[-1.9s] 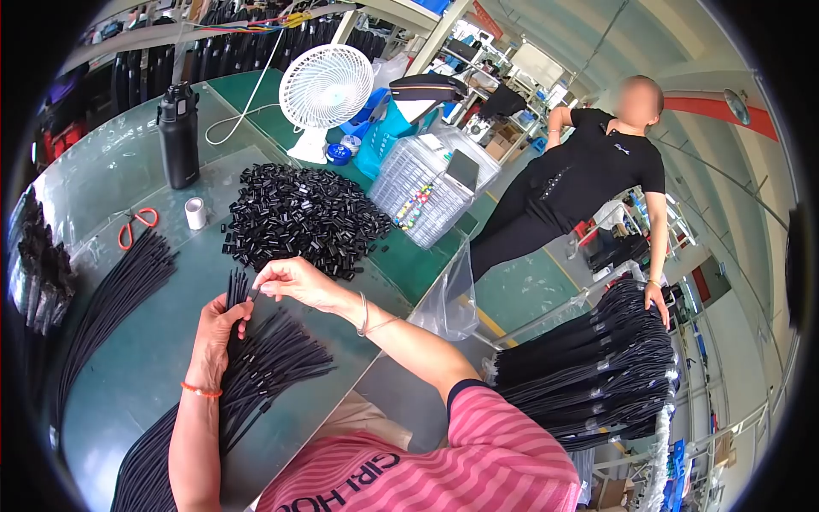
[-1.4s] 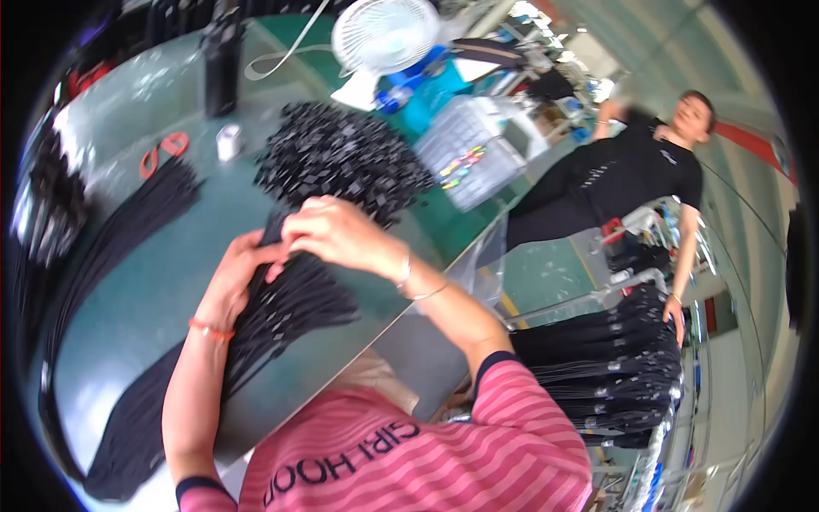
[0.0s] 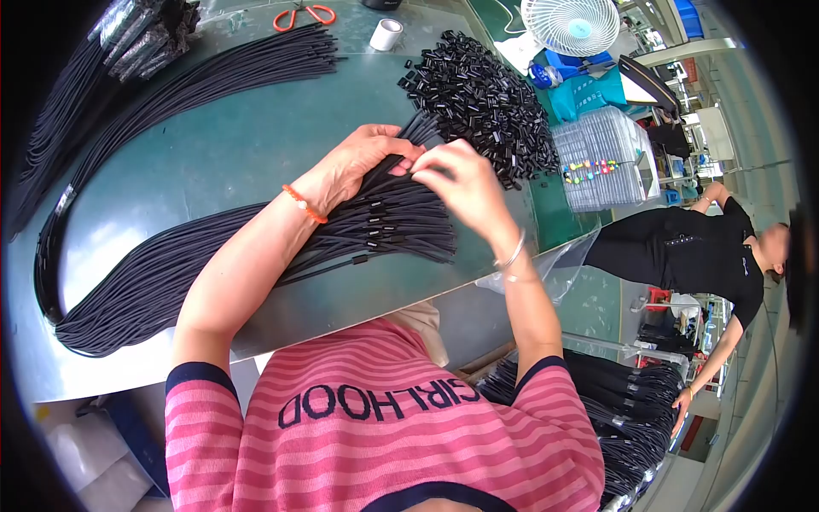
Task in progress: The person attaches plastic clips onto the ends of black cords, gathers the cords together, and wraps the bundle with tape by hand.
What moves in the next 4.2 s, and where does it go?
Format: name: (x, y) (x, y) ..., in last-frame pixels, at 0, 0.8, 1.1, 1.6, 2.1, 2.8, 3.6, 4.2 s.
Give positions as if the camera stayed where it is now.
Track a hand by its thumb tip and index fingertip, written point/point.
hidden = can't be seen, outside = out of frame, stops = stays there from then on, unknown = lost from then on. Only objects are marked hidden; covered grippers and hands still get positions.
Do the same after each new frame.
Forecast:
long taped bundle of black cords: (147, 275) (147, 276) (147, 278) (147, 277) (144, 276) (122, 305) (140, 278) (152, 282)
right hand: (419, 174)/(420, 169) (452, 156)/(450, 141) (459, 144)/(457, 133) (411, 186)/(414, 183) (450, 159)/(452, 149) (419, 172)/(421, 167) (450, 150)/(451, 141) (449, 153)/(445, 148)

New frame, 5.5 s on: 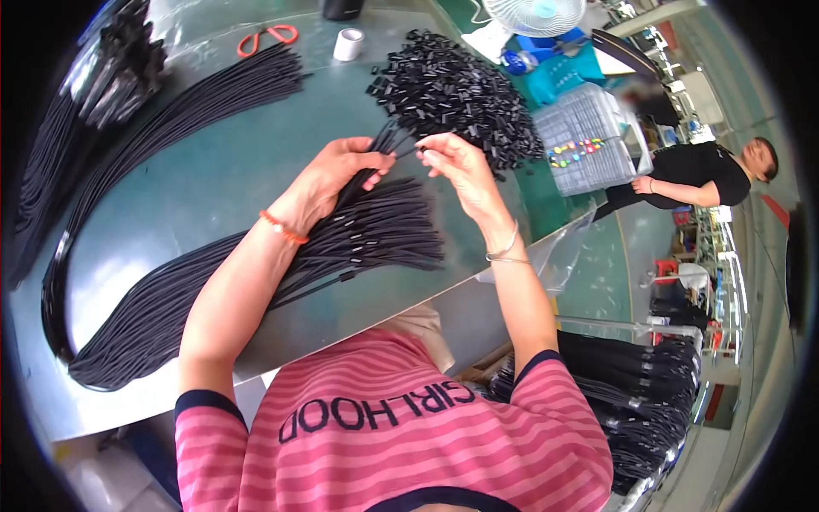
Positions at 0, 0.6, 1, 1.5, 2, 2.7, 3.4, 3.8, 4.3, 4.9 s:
long taped bundle of black cords: (154, 307) (150, 307) (147, 308) (147, 307) (142, 309) (142, 312) stops
left hand: (390, 160)/(390, 160) (387, 151)/(384, 153) (389, 154)/(387, 154) (389, 157)/(387, 157) (386, 149)/(387, 153) (390, 157)/(388, 156) (387, 151)/(383, 150) (386, 149)/(385, 150) (382, 146)/(377, 147) (384, 149)/(383, 152)
right hand: (425, 154)/(420, 151) (382, 194)/(385, 184) (425, 140)/(426, 131) (425, 135)/(423, 133) (423, 143)/(424, 136) (401, 165)/(401, 158) (421, 134)/(420, 128) (394, 174)/(388, 162) (415, 129)/(412, 116) (385, 192)/(385, 183)

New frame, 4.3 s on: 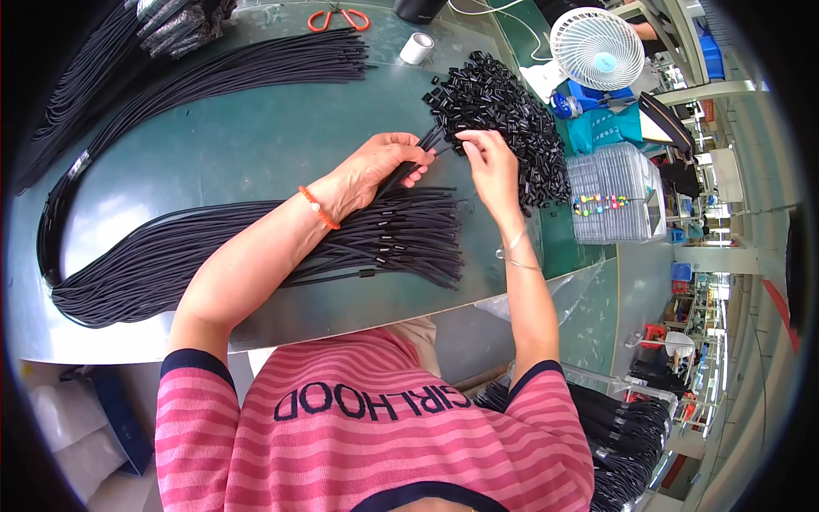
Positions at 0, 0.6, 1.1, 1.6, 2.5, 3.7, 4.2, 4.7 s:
right hand: (463, 148)/(464, 134) (428, 201)/(429, 192) (454, 169)/(456, 160) (445, 180)/(444, 166) (468, 151)/(464, 142) (429, 212)/(430, 201) (466, 170)/(462, 160) (463, 161)/(462, 157)

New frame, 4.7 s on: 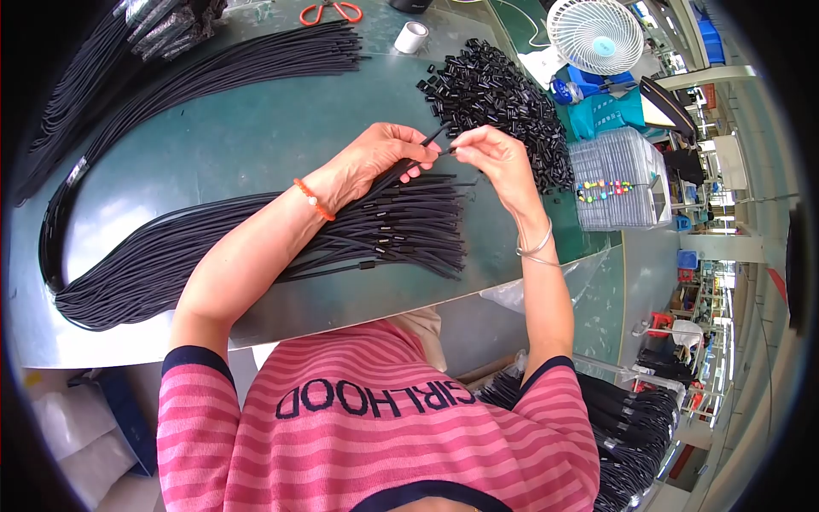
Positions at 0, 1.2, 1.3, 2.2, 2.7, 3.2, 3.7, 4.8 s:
long taped bundle of black cords: (147, 259) (144, 263) (144, 262) (142, 264) (144, 271) (132, 278) (117, 295) (211, 262)
left hand: (432, 156)/(435, 153) (434, 149)/(432, 150) (432, 143)/(430, 144) (429, 150)/(428, 150) (420, 152)/(426, 152) (415, 138)/(422, 131) (499, 95)/(532, 85) (119, 364)/(102, 323)
right hand: (461, 148)/(460, 144) (443, 165)/(441, 161) (418, 196)/(420, 186) (456, 146)/(458, 137) (467, 147)/(455, 134) (448, 151)/(447, 142) (386, 219)/(379, 204) (408, 268)/(431, 201)

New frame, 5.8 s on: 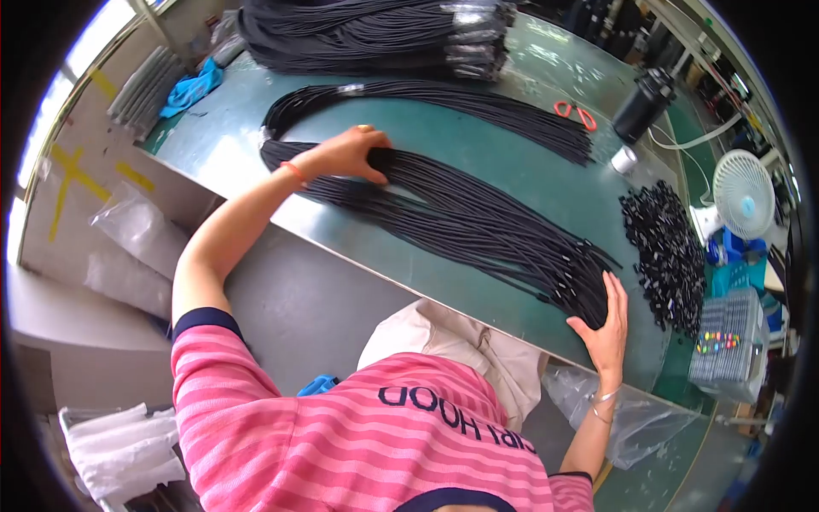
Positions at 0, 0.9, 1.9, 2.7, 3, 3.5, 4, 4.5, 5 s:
long taped bundle of black cords: (403, 192) (389, 187) (288, 164) (280, 170) (284, 166) (303, 163) (281, 158) (280, 159) (270, 116)
left hand: (381, 180)/(387, 147) (541, 252)/(544, 234) (549, 89)/(548, 110) (475, 22)/(499, 64) (497, 40)/(519, 78) (537, 78)/(538, 115) (541, 68)/(541, 81) (286, 132)/(288, 108) (297, 120)/(299, 106)
right hand: (568, 318)/(610, 272) (581, 308)/(614, 274) outside outside outside (549, 21)/outside (578, 4)/(579, 4) unknown

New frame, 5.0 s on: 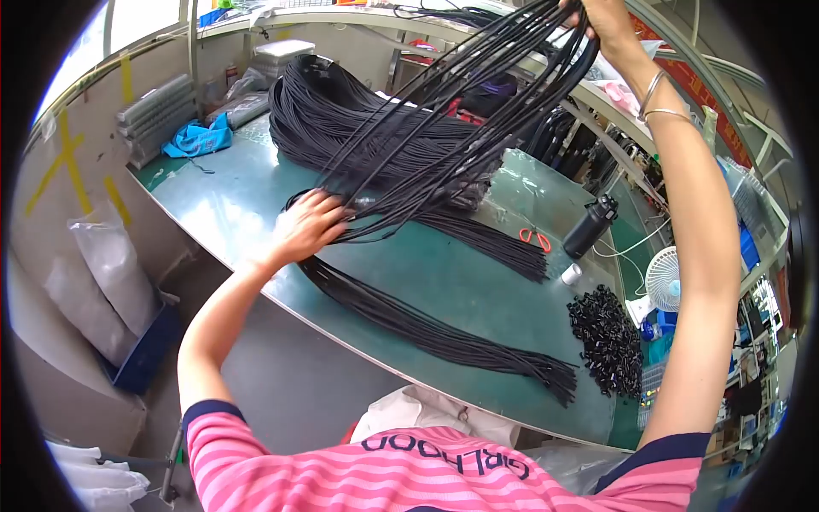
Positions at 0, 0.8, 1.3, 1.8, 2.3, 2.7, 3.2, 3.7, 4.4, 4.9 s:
long taped bundle of black cords: (352, 224) (326, 246) (373, 196) (331, 220) (336, 240) (328, 253) (344, 256) (366, 272) (399, 285) (383, 270)
left hand: (346, 226)/(345, 213) (311, 243)/(315, 225) (378, 230)/(376, 219) (396, 128)/(387, 102) (366, 194)/(373, 167) (337, 243)/(330, 237) (339, 244)/(338, 244) (489, 369)/(527, 338) (531, 352)/(527, 343) (517, 259)/(525, 273)
right hand: outside outside outside outside (574, 33)/(562, 36) (599, 111)/(589, 111) (611, 184)/(599, 180) (584, 247)/(574, 242) (593, 323)/(591, 305) (543, 188)/(527, 172)

